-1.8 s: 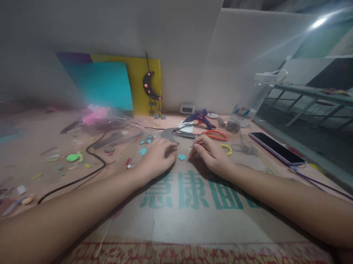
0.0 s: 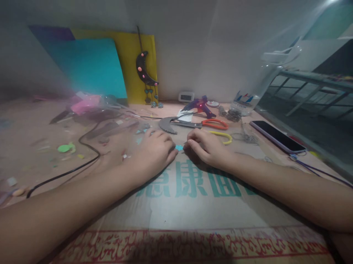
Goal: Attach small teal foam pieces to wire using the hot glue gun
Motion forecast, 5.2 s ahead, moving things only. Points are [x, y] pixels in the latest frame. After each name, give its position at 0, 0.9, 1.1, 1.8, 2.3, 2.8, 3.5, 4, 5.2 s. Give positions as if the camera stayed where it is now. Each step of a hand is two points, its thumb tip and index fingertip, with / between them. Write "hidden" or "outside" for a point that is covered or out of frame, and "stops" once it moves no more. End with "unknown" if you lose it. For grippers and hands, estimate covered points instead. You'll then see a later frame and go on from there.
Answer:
small teal foam flower: [179, 148] [179, 148] [179, 148] [178, 146] [179, 148] [178, 147] [178, 146] [179, 139] [181, 137]
left hand: [177, 151]/[172, 150] [178, 152]/[174, 152] [177, 151]/[174, 151] [180, 152]/[173, 150] [178, 148]/[173, 150] [179, 150]/[173, 151] [178, 150]/[172, 150] [173, 135]/[175, 136] [177, 138]/[175, 145]

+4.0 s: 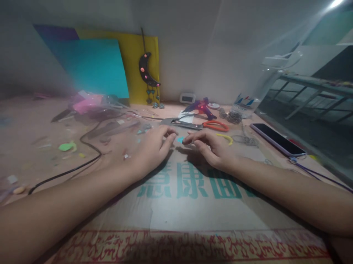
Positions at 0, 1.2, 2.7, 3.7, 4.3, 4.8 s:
small teal foam flower: [180, 140] [183, 138] [185, 139] [183, 141] [185, 148] [187, 151]
thin gray wire: [187, 145] [187, 140] [188, 140] [187, 139] [188, 142] [194, 140]
left hand: [175, 136]/[176, 137] [178, 139]/[176, 146] [181, 141]/[179, 147] [179, 142]/[177, 147] [181, 147]/[179, 151] [183, 150]/[180, 155]
right hand: [194, 143]/[190, 143] [188, 141]/[191, 144] [183, 141]/[187, 144] [191, 138]/[187, 139] [193, 138]/[188, 138] [200, 120]/[201, 117]

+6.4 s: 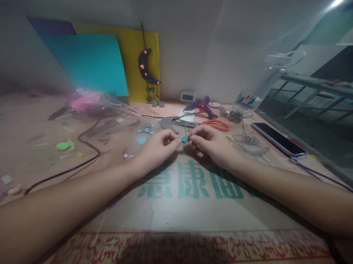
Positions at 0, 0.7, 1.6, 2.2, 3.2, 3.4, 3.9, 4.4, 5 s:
left hand: [180, 140]/[177, 146] [181, 140]/[177, 146] [184, 141]/[181, 148] [184, 144]/[180, 151] [181, 144]/[179, 150] [182, 146]/[180, 150] [181, 146]/[179, 150] [182, 145]/[179, 149] [180, 140]/[184, 135]
right hand: [189, 137]/[192, 137] [189, 132]/[191, 138] [182, 143]/[187, 148] [184, 140]/[186, 149] [185, 141]/[186, 143] [184, 140]/[188, 144] [184, 141]/[187, 146] [184, 142]/[187, 146] [183, 145]/[186, 148]

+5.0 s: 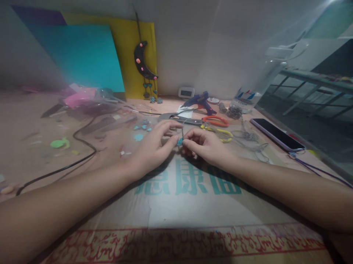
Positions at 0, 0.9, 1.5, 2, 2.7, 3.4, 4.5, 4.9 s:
small teal foam flower: [180, 142] [181, 141] [180, 142] [183, 138] [194, 132] [195, 133] [184, 138] [181, 137]
thin gray wire: [183, 131] [182, 130] [182, 131] [181, 132] [181, 124] [177, 123] [181, 129] [178, 127]
left hand: [178, 136]/[182, 131] [178, 142]/[178, 146] [178, 144]/[176, 147] [175, 129]/[174, 136] [166, 124]/[168, 126] [166, 124]/[165, 124] [181, 140]/[180, 148] [178, 136]/[178, 144]
right hand: [181, 141]/[184, 144] [181, 142]/[185, 144] [180, 143]/[184, 146] [184, 135]/[188, 142] [194, 127]/[201, 135] [197, 124]/[204, 132] [187, 135]/[189, 143] [208, 112]/[212, 114]

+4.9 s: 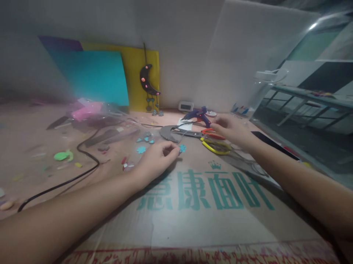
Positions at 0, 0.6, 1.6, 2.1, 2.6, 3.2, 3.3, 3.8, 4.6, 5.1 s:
small teal foam flower: [182, 149] [183, 153] [187, 153] [187, 154] [186, 155] [187, 154] [188, 154] [185, 153] [183, 150] [186, 154]
left hand: [180, 149]/[180, 156] [180, 153]/[178, 158] [182, 156]/[178, 161] [183, 158]/[179, 162] [182, 158]/[178, 163] [183, 158]/[179, 161] [183, 157]/[179, 161] [180, 154]/[177, 161] [180, 154]/[178, 159] [181, 158]/[178, 162]
right hand: [206, 125]/[210, 127] [181, 154]/[185, 155] [184, 156]/[187, 152] [186, 162]/[185, 154] [183, 160]/[186, 155] [185, 162]/[186, 154] [184, 161]/[185, 153] [181, 156]/[186, 155] [182, 153]/[188, 151] [185, 160]/[186, 155]

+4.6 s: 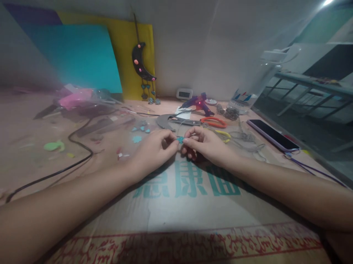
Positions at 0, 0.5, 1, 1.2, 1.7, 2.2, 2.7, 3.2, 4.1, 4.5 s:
left hand: [177, 143]/[175, 149] [178, 147]/[175, 151] [176, 146]/[174, 150] [176, 145]/[174, 149] [177, 147]/[174, 151] [176, 146]/[174, 150] [175, 144]/[174, 149] [176, 147]/[176, 151] [178, 137]/[174, 143] [181, 145]/[180, 139]
right hand: [179, 142]/[186, 140] [182, 150]/[184, 144] [182, 147]/[184, 143] [178, 144]/[184, 145] [181, 151]/[184, 148] [183, 149]/[182, 146] [186, 147]/[182, 147] [186, 144]/[185, 145] [188, 135]/[189, 138] [186, 140]/[186, 145]

